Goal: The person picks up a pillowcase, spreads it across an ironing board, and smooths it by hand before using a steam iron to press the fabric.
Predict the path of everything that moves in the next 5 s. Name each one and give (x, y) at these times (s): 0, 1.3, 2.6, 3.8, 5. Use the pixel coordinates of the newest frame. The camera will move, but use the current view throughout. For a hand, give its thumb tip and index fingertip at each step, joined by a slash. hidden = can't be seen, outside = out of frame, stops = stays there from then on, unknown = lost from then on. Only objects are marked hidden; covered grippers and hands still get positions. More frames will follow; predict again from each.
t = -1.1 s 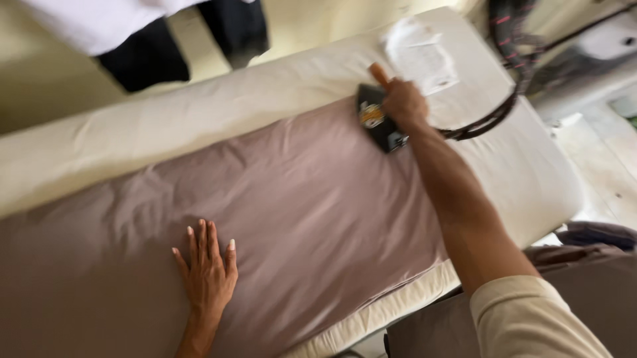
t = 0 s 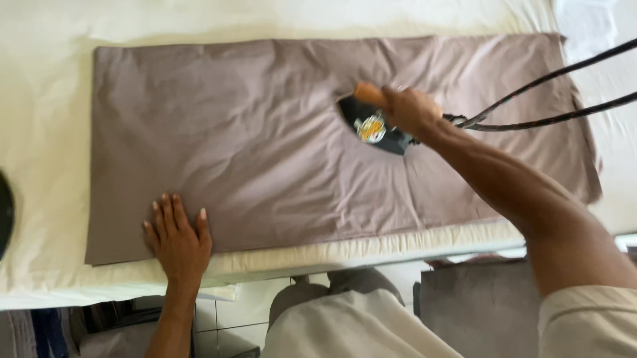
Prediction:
black steam iron with sticker: (376, 121) (231, 84) (117, 70) outside outside
left hand: (202, 213)/(174, 197) (90, 257)/(91, 259) (77, 258)/(82, 268) (220, 186)/(196, 169) (337, 239)/(347, 216)
right hand: (389, 116)/(380, 86) (237, 72)/(235, 56) (124, 53)/(127, 48) outside (499, 217)/(509, 226)

